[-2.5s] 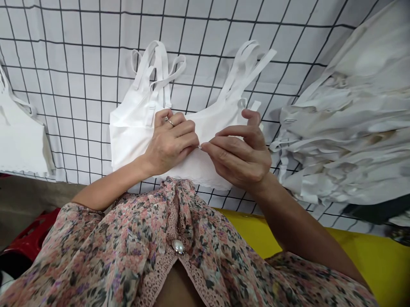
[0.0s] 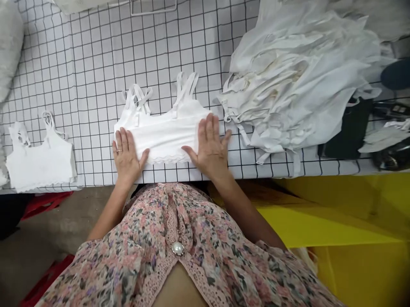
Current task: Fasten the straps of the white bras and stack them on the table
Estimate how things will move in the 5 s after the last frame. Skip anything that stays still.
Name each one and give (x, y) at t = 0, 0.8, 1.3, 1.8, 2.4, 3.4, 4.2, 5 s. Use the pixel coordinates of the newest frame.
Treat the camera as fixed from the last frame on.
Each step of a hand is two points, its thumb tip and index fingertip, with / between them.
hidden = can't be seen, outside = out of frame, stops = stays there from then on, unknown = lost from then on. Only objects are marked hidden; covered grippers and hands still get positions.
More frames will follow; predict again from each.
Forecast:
white bra: hidden hidden (292, 99) outside outside (125, 29) (136, 36) (152, 17)
left hand: (148, 152)/(130, 130) (139, 148)/(140, 133) (143, 113)/(149, 102) (218, 75)/(217, 65) outside outside (85, 7)/(87, 24) (87, 16)/(77, 23)
right hand: (180, 146)/(196, 120) (270, 89)/(278, 87) (295, 77)/(308, 60) unknown

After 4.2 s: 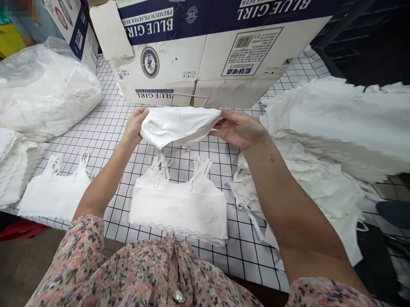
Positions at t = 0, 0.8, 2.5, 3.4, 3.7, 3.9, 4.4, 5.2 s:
white bra: (179, 126) (194, 122) (191, 118) (170, 141) (170, 148) (193, 131) (191, 106) (195, 113)
left hand: (153, 107)/(148, 111) (149, 107)/(143, 111) (147, 64)/(148, 81) (189, 113)/(179, 117) (183, 134)/(178, 127) (159, 145)/(156, 137) (138, 98)/(133, 95) (143, 98)/(135, 104)
right hand: (215, 107)/(211, 117) (233, 108)/(234, 105) unknown

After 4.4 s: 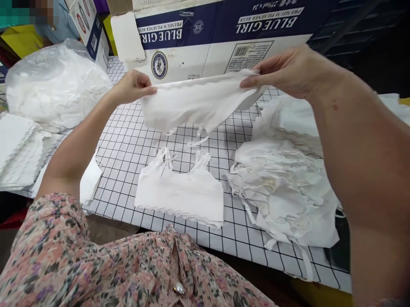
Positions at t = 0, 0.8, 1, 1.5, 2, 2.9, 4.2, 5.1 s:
white bra: (195, 102) (198, 108) (195, 117) (185, 162) (185, 191) (186, 198) (188, 199) (182, 195)
left hand: (148, 94)/(145, 91) (155, 93)/(147, 98) (152, 110)/(150, 103) (144, 157)/(146, 156) (141, 199)/(151, 198) (138, 203)/(148, 201) (166, 189)/(167, 180) (188, 212)/(202, 204)
right hand: (230, 91)/(242, 84) (240, 98)/(246, 95) (237, 107)/(243, 98) (227, 166)/(231, 164) (227, 213)/(222, 214) (221, 229)/(217, 222) (162, 152)/(168, 150) (210, 148)/(208, 151)

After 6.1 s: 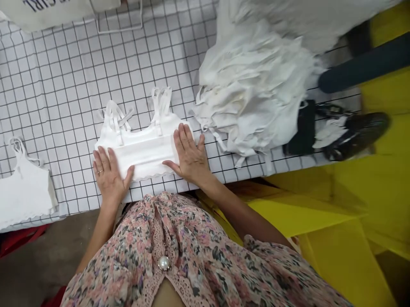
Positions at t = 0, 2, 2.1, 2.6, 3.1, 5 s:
white bra: hidden (178, 97) (169, 102) (156, 127) (164, 126) hidden
left hand: (134, 166)/(111, 146) (116, 84)/(100, 87) (111, 88)/(91, 91) (113, 92)/(131, 95) (120, 37)/(96, 32) unknown
right hand: (160, 160)/(170, 128) (220, 51)/(251, 26) (213, 62)/(239, 42) (185, 145)/(186, 116) (95, 119)/(138, 87) unknown

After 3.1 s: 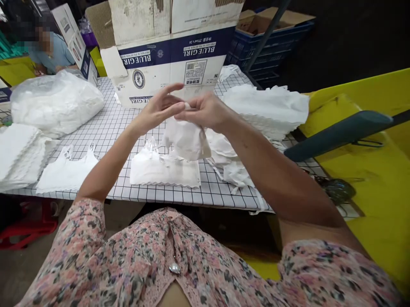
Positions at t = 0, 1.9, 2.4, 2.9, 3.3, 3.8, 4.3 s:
white bra: (186, 135) (179, 162) (170, 111) (171, 93) (168, 157) (171, 170) (171, 171)
left hand: (180, 107)/(174, 106) (118, 167)/(114, 156) unknown

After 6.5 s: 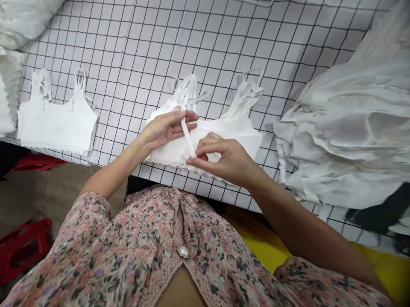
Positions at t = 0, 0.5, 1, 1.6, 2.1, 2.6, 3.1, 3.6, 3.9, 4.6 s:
white bra: (202, 141) (197, 152) (196, 148) (198, 152) (194, 143) stops
left hand: (185, 113)/(193, 116) (183, 122)/(191, 139) (191, 85)/(194, 105) (188, 138)/(187, 141) (183, 126)/(180, 128) (176, 131)/(172, 131) (178, 134)/(175, 136) stops
right hand: (183, 160)/(197, 167) (192, 134)/(201, 141) (204, 89)/(212, 98) (184, 142)/(179, 136) (184, 125)/(186, 129) (176, 122)/(183, 127) (175, 127)/(184, 133) (177, 127)/(185, 133) (173, 122)/(183, 129) (180, 124)/(183, 132)

